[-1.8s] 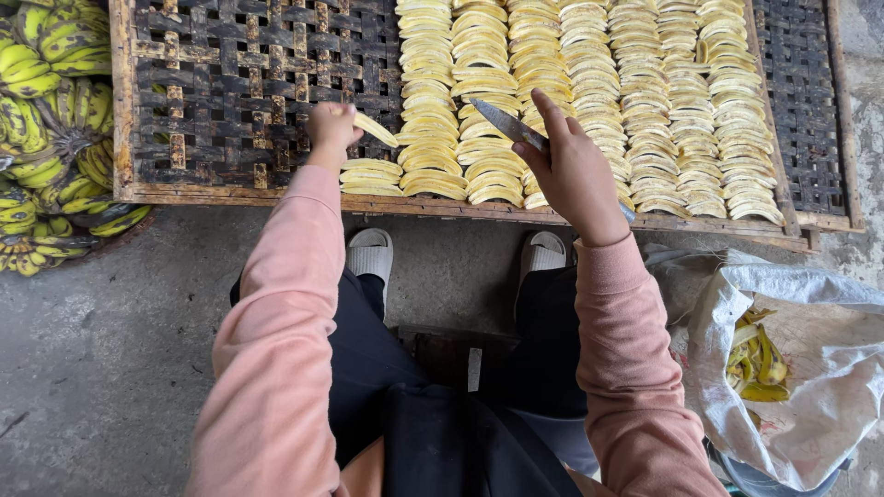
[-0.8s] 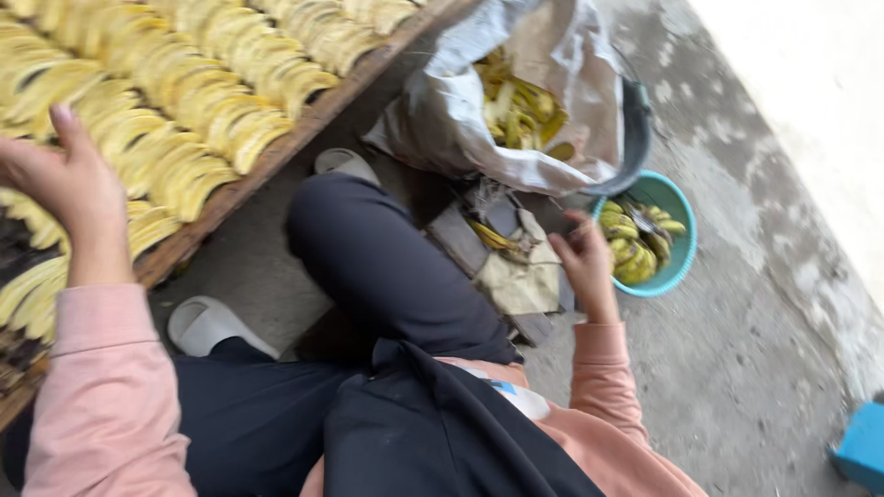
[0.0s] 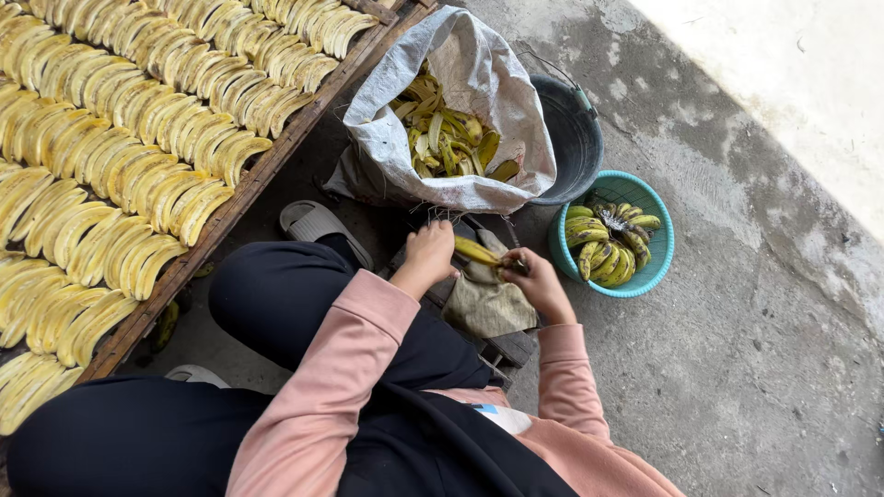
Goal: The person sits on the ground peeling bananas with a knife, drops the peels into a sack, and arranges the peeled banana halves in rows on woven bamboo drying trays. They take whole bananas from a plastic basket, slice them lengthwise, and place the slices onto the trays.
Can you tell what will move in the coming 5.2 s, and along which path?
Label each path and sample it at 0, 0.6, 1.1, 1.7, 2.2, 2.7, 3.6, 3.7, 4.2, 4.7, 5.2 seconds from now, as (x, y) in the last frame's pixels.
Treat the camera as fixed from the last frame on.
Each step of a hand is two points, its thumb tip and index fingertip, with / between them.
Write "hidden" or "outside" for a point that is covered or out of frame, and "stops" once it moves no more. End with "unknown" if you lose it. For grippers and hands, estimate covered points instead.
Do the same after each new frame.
kitchen knife: (514, 265) (508, 170) (445, 149) (428, 137) (500, 101) (464, 100) (495, 109) (497, 115) (527, 116) (506, 98) (419, 156)
yellow banana: (472, 250) (426, 103) (416, 133) (411, 114) (416, 132) (415, 124) (435, 114) (450, 111) (485, 129) (446, 123) (409, 125)
brown banana stalk: (512, 262) (506, 95) (483, 118) stops
left hand: (456, 275)/(452, 229) (439, 96)/(437, 98) (419, 112)/(426, 115) (415, 104)/(423, 105) (416, 130)/(426, 109) (405, 112)/(414, 102) (429, 96)/(433, 99) (442, 97)/(445, 98) (432, 97)/(441, 105) (425, 79)/(448, 77) (381, 94)/(406, 86)
right hand: (501, 273)/(502, 258) (501, 107)/(542, 78) (441, 168)/(463, 110) (433, 157)/(438, 117) (501, 77)/(489, 72) (441, 95)/(435, 100) (467, 107)/(465, 106) (469, 114)/(471, 104) (503, 110)/(494, 109) (510, 89)/(507, 68) (427, 174)/(420, 132)

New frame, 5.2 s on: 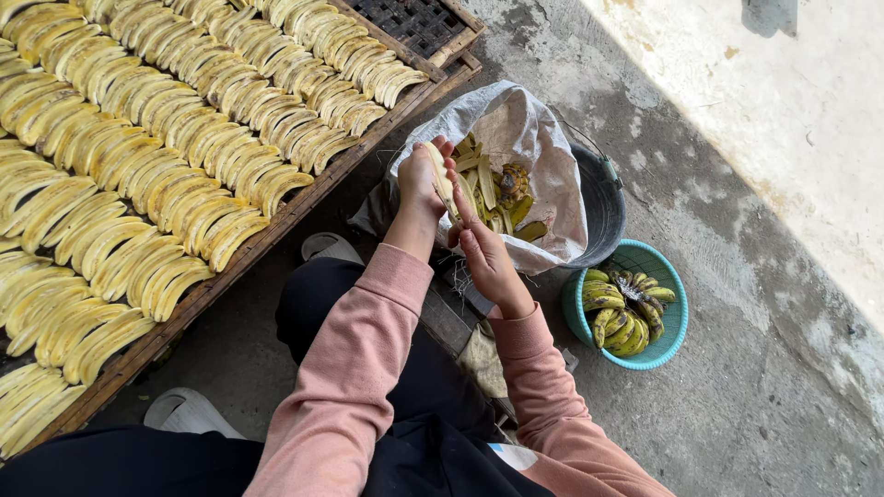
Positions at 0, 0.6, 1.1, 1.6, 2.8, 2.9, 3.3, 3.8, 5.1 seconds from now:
kitchen knife: (454, 214) (442, 195) (376, 189) (4, 153) (1, 234) (4, 236) (17, 237) (35, 227) (333, 95)
yellow banana: (441, 177) (433, 175) (362, 176) outside outside outside outside outside outside
left hand: (416, 145)/(441, 140) (411, 138)/(434, 136) (336, 134)/(367, 124) (15, 263)/outside outside (7, 304)/outside (1, 360)/outside (24, 363)/outside (172, 79)/(148, 60)
right hand: (461, 232)/(457, 190) (444, 207)/(444, 166) (380, 183)/(368, 138) (54, 174)/outside (43, 247)/outside (44, 248)/outside (55, 251)/outside (70, 243)/(2, 190) (322, 81)/(327, 67)

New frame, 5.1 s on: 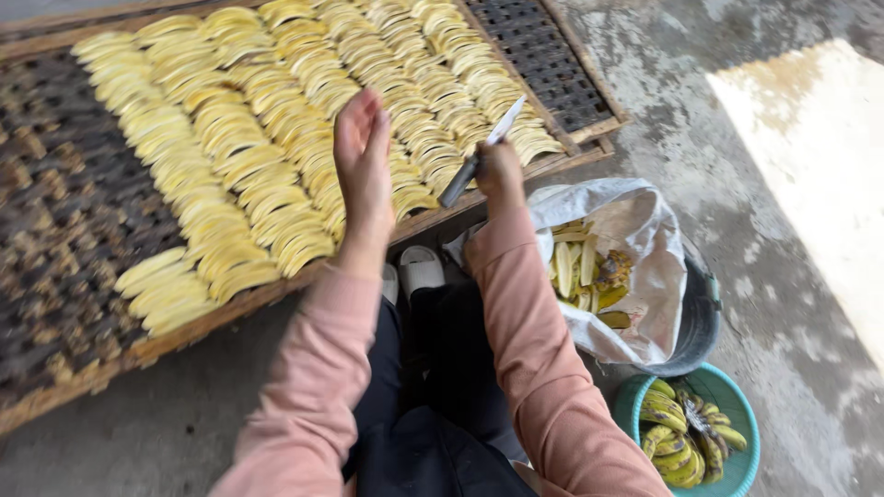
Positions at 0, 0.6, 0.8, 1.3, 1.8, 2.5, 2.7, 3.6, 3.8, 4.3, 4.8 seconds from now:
kitchen knife: (483, 149) (508, 173) (704, 319) (712, 451) (671, 422) (682, 431) (594, 404) (559, 358) (567, 360) (587, 328) (573, 293)
bunch of green-yellow bananas: (714, 428) (714, 428) (714, 428) (714, 428) (698, 420) (658, 425) (568, 420) (532, 381) (533, 377) (546, 381) (546, 381)
green-yellow banana: hidden hidden hidden hidden hidden (640, 375) (556, 379) (510, 348) (540, 301) (566, 286) (564, 270)
left hand: (385, 116)/(373, 97) (379, 153)/(364, 143) (426, 160)/(417, 146) (634, 291)/(641, 279) (530, 234)/(532, 225) (583, 377)/(600, 340) (563, 395)/(593, 356) (500, 355)/(501, 336) (563, 288)/(565, 288) (562, 262)/(575, 279) (561, 252)/(570, 258)
right hand: (480, 136)/(488, 125) (545, 132)/(550, 118) (713, 306)/(692, 279) (703, 458)/(711, 454) (670, 403)/(672, 403) (665, 431)/(678, 433) (573, 406)/(583, 407) (549, 370)/(554, 363) (556, 371)/(569, 356) (580, 342)/(623, 310) (565, 303)/(593, 273)

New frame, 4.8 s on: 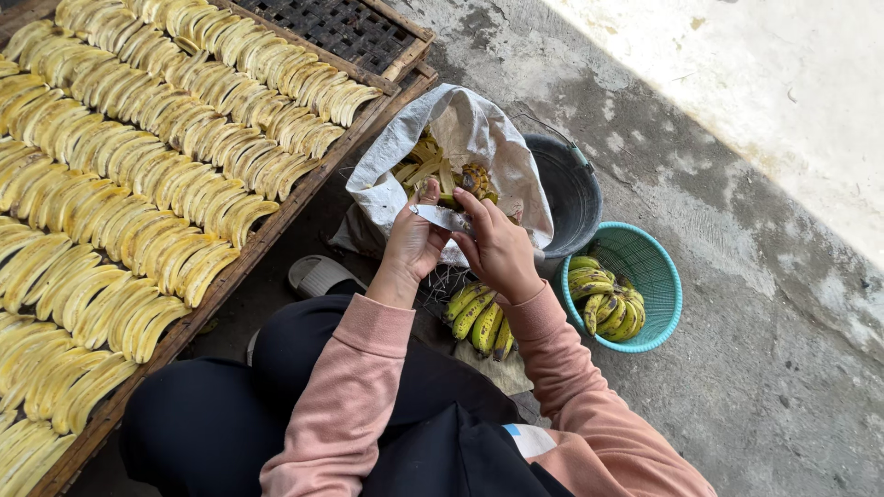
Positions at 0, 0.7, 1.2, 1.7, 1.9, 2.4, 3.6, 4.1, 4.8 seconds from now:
kitchen knife: (453, 220) (502, 136) (475, 174) (471, 146) (477, 148) (484, 183) (461, 166) (494, 168) (520, 175)
green-yellow banana: (442, 202) (430, 205) (409, 181) (429, 164) (433, 164) (383, 173) (423, 171) (437, 172) (381, 173)
left hand: (428, 184)/(443, 187) (434, 204)/(437, 175) (414, 172)/(405, 156) (434, 166)/(424, 146) (439, 168)/(432, 146) (379, 162)/(363, 146) (447, 179)/(433, 155) (449, 168)/(444, 158) (332, 168)/(342, 144)
right hand: (452, 234)/(461, 188) (505, 115)/(488, 122) (467, 136)/(466, 128) (436, 151)/(436, 146) (452, 146)/(449, 150) (456, 183)/(465, 152) (427, 159)/(428, 154) (469, 153)/(461, 156) (497, 153)/(497, 156)

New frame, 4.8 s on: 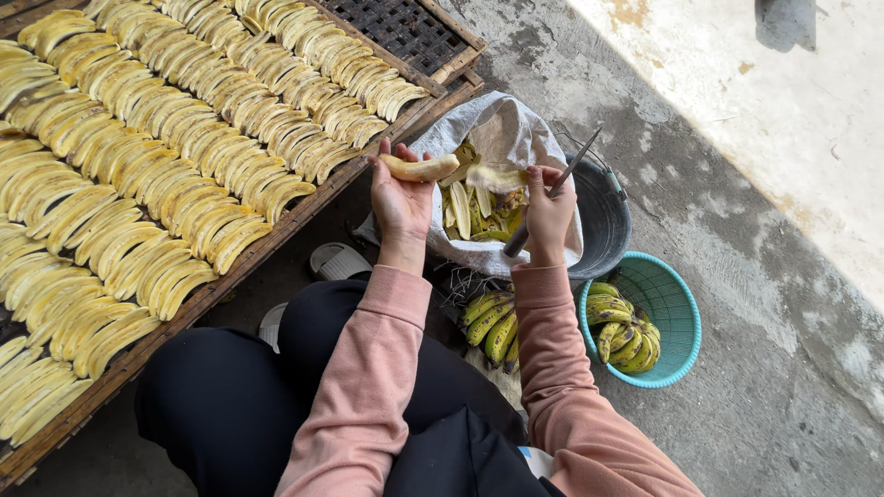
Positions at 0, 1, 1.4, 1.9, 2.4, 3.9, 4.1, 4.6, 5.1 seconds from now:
kitchen knife: (555, 188) (470, 242) (442, 243) (431, 210) (431, 175) (578, 253) (618, 293) (672, 325) (650, 307)
green-yellow banana: (418, 168) (415, 184) (428, 186) (435, 193) (443, 193) (192, 214) (199, 219) (219, 235) (219, 235)
green-yellow banana: hidden (537, 334) (537, 334) (537, 334) (537, 334) (537, 334) (537, 334) (537, 328) (564, 333)
left hand: (372, 157)/(385, 135) (389, 154)/(411, 142) (405, 150)/(428, 140) (412, 156)/(432, 149) (428, 162)/(441, 147) (201, 199)/(200, 186) (245, 189)/(225, 165) (542, 367)/(569, 360) (568, 342)/(569, 323)
right hand: (535, 163)/(535, 166) (478, 257)/(466, 222) (451, 261)/(449, 214) (451, 240)/(451, 200) (440, 218)/(449, 171) (572, 274)/(604, 234) (608, 310)/(649, 279) (658, 355)/(686, 334) (638, 330)/(655, 307)

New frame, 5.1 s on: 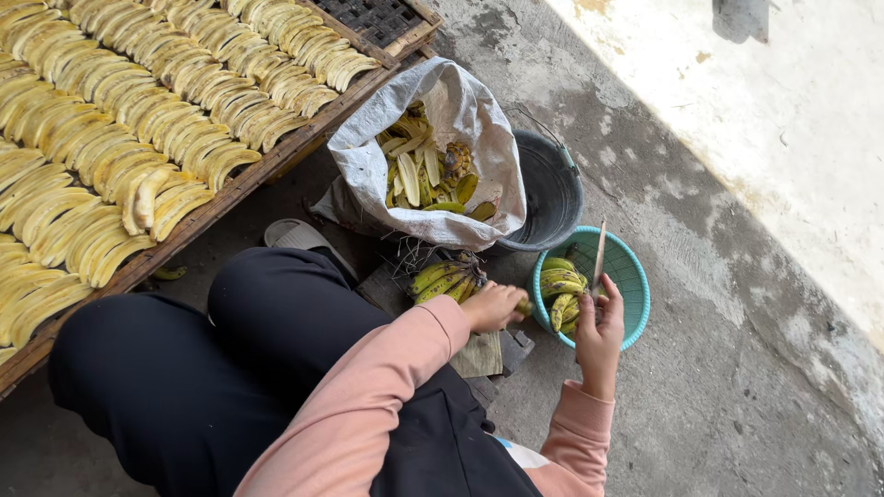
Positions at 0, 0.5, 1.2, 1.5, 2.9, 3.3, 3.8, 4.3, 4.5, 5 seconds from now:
kitchen knife: (597, 276) (551, 227) (443, 146) (436, 145) (438, 94) (449, 105) (473, 123) (479, 111) (504, 134) (455, 101)
green-yellow banana: (517, 305) (496, 229) (422, 123) (416, 128) (407, 115) (395, 120) (391, 113) (396, 117) (358, 111) (416, 125)
left hand: (522, 316)/(525, 298) (511, 247)/(498, 223) (432, 151)/(443, 130) (422, 153)/(433, 124) (420, 129)/(417, 101) (407, 120)/(409, 104) (403, 115)/(394, 99) (409, 121)/(408, 103) (351, 102)/(350, 85) (435, 143)/(429, 109)
right hand: (585, 298)/(602, 277) (551, 236)/(557, 207) (447, 179)/(466, 133) (441, 173)/(452, 137) (414, 110)/(423, 101) (427, 116)/(423, 119) (443, 134)/(454, 110) (454, 119)/(448, 123) (474, 139)/(470, 135) (433, 110)/(437, 110)

